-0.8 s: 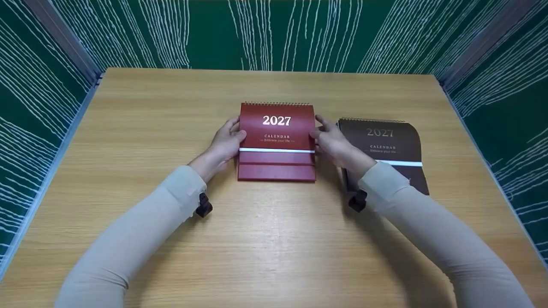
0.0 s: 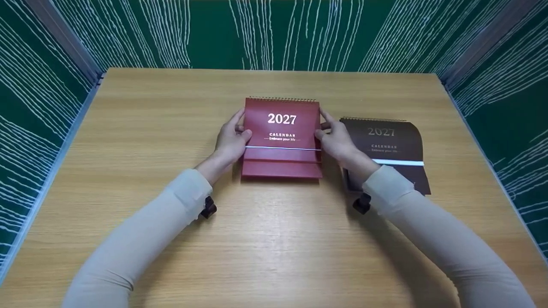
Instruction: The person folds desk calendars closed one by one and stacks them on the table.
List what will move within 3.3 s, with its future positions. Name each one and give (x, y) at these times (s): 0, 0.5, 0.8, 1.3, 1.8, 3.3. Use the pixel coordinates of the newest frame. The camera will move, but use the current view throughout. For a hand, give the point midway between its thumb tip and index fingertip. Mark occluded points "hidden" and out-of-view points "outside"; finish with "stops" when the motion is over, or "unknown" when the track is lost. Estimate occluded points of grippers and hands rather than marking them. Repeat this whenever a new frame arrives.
red 2027 desk calendar: (282, 138) (305, 133) (332, 131) (370, 139) (389, 144) (386, 154)
left hand: (258, 117) (278, 110) (303, 110) (340, 122) (358, 132) (358, 140)
right hand: (330, 116) (353, 110) (378, 106) (415, 114) (431, 121) (426, 129)

